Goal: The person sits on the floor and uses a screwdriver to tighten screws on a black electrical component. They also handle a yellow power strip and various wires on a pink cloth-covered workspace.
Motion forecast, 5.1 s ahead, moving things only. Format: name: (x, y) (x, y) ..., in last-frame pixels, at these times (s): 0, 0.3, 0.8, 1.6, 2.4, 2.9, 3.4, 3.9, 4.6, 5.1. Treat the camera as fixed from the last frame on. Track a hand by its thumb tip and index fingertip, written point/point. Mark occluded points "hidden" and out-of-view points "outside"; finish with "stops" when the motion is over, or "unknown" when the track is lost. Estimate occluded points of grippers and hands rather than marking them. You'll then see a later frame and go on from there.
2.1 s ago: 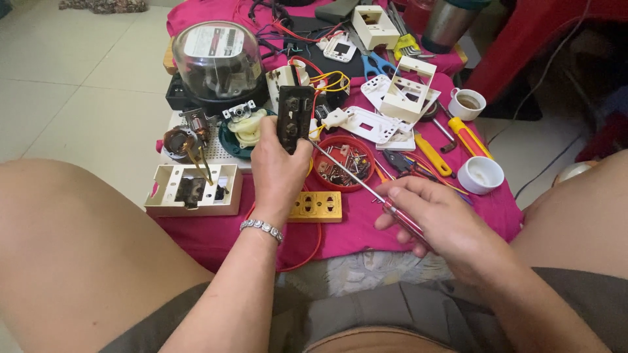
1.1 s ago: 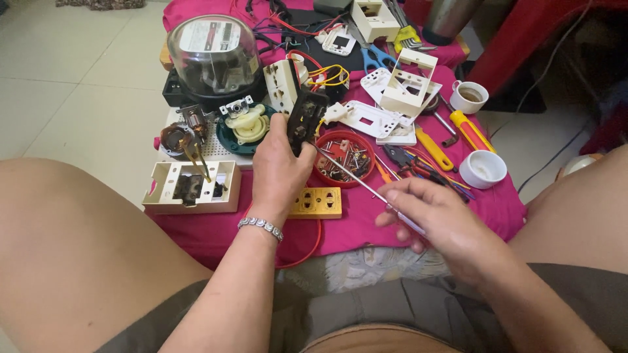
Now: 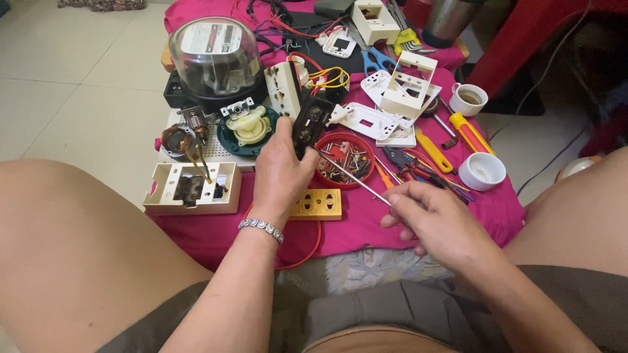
long red-handled screwdriver: (384, 200) (383, 201) (383, 203) (382, 209) (381, 204) (383, 206) (384, 209) (383, 211) stops
right hand: (396, 200)/(386, 202) (387, 219)/(386, 201) (385, 221)/(387, 201) (382, 226)/(381, 211) (388, 214)/(387, 202) (385, 218)/(381, 204) (383, 224)/(379, 208) (395, 208)/(376, 202) (391, 213)/(375, 200) (389, 217)/(378, 200)

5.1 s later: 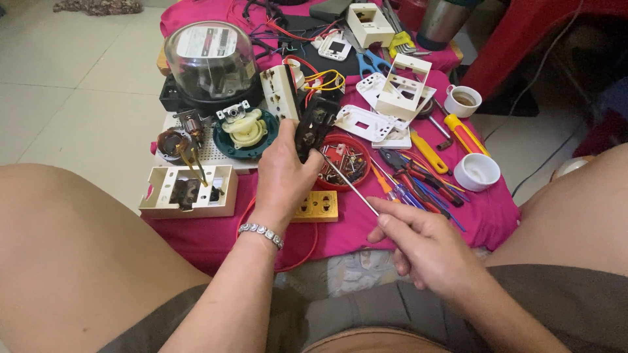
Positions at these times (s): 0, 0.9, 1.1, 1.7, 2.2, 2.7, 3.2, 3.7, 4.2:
black electrical socket block: (316, 126) (317, 125) (302, 122) (291, 129) (298, 122) (325, 118) (337, 128) (321, 128) (325, 131)
long red-handled screwdriver: (377, 214) (382, 216) (376, 210) (395, 178) (370, 177) (361, 137) stops
yellow wire with white plug: hidden hidden (322, 124) (321, 155) (319, 164) (330, 166) (341, 168) (338, 180) (339, 188)
left hand: (312, 154)/(300, 133) (313, 152)/(304, 132) (308, 148)/(294, 127) (299, 136)/(288, 127) (305, 134)/(295, 118) (320, 138)/(310, 111) (304, 133)/(323, 147) (303, 134)/(318, 146) (307, 141)/(321, 146)
right hand: (386, 219)/(375, 202) (398, 210)/(373, 200) (389, 210)/(365, 198) (392, 196)/(397, 177) (375, 195)/(383, 162) (350, 152)/(346, 144) (348, 150)/(350, 145) (352, 148)/(353, 150) (346, 166)/(351, 172)

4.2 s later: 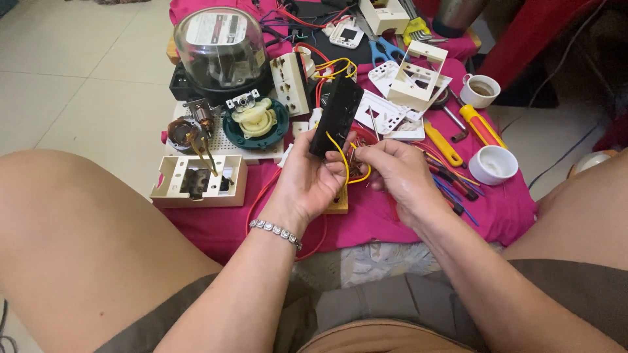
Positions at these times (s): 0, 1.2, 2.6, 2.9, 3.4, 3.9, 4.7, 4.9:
black electrical socket block: (336, 118) (360, 137) (366, 149) stops
yellow wire with white plug: (349, 176) (273, 157) stops
left hand: (316, 128)/(331, 133) (363, 156)/(345, 111) (362, 166)/(356, 130) (361, 167)/(357, 131) (369, 172)/(366, 134) (372, 170)/(362, 130) stops
right hand: (357, 154)/(362, 160) (368, 155)/(367, 148) (374, 143)/(372, 139) (373, 141)/(372, 139) (371, 141)/(370, 136) (373, 139)/(376, 134) (373, 146)/(374, 141) (374, 147)/(376, 142)

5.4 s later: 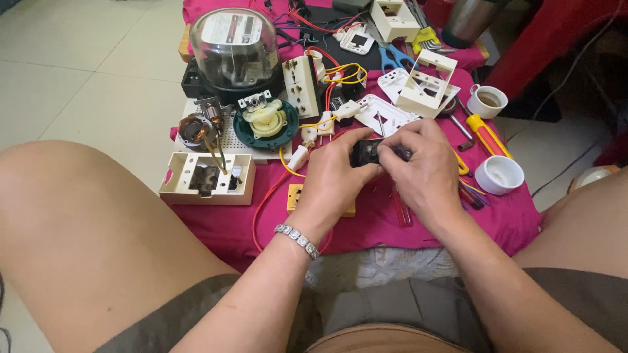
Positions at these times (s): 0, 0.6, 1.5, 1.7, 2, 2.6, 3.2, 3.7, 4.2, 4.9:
black electrical socket block: (380, 152) (374, 142) (376, 148) (375, 146) (358, 131) (351, 116) (342, 119) (335, 119) (335, 123) (338, 128)
long red-handled screwdriver: (396, 191) (396, 191) (396, 191) (396, 191) (396, 191) (396, 191) (399, 172) (437, 152) (479, 149) (513, 177)
left hand: (380, 171)/(373, 130) (378, 168)/(373, 127) (377, 166)/(376, 132) (376, 166)/(373, 132) (359, 152)/(347, 115) (344, 134)/(329, 104) (339, 137)/(330, 103) (332, 137)/(325, 103) (326, 143)/(323, 110) (330, 148)/(325, 113)
right hand: (382, 153)/(383, 151) (383, 148)/(382, 143) (379, 153)/(375, 151) (380, 153)/(372, 149) (423, 131)/(416, 122) (434, 165)/(433, 154) (394, 193)/(405, 185) (416, 165)/(423, 148) (446, 180)/(445, 157) (442, 203)/(439, 183)

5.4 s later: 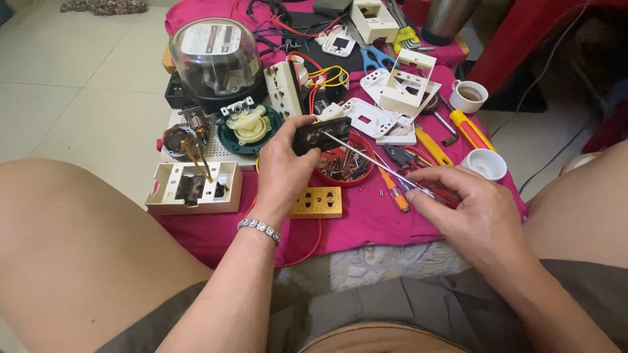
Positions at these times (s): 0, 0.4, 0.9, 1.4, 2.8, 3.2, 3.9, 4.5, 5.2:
long red-handled screwdriver: (398, 176) (400, 179) (401, 183) (400, 182) (402, 184) (399, 191) (400, 188) (398, 197) (400, 191)
right hand: (414, 199)/(413, 180) (418, 196)/(413, 188) (418, 194)/(414, 194) (419, 190)/(413, 190) (414, 192)/(406, 200) (405, 201)/(403, 195) (414, 197)/(408, 202) (398, 214)/(396, 197) (409, 202)/(398, 188)

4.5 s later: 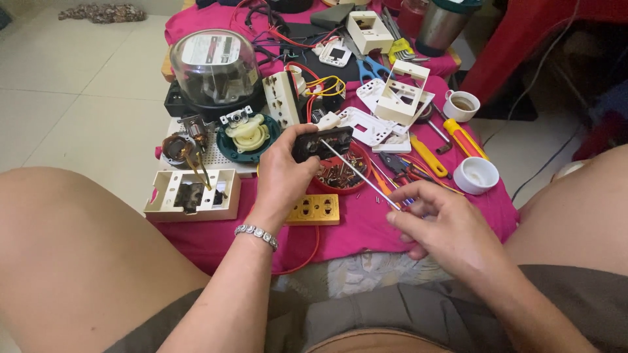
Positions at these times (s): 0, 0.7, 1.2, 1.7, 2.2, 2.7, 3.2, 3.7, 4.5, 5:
black electrical socket block: (322, 144) (322, 143) (322, 145) (324, 144) (324, 145) (323, 145) (324, 146) (325, 144) (305, 132) (300, 121)
long red-handled screwdriver: (391, 203) (392, 197) (393, 202) (393, 204) (391, 203) (391, 207) (390, 205) (388, 206) (405, 184) (392, 159)
yellow wire with white plug: hidden hidden hidden (258, 170) hidden hidden hidden hidden (297, 173) (300, 166)
left hand: (312, 165)/(314, 129) (311, 164)/(314, 129) (317, 162)/(316, 128) (312, 164)/(317, 130) (313, 165)/(317, 130) (312, 166)/(317, 131) (312, 166)/(317, 131) (314, 166)/(318, 132) (300, 151)/(286, 120) (296, 132)/(278, 112)
right hand: (393, 219)/(391, 203) (403, 208)/(392, 194) (395, 216)/(394, 197) (412, 201)/(394, 199) (400, 211)/(388, 197) (392, 219)/(384, 202) (409, 203)/(390, 208) (403, 204)/(375, 200) (409, 182)/(395, 174) (393, 168)/(385, 145)

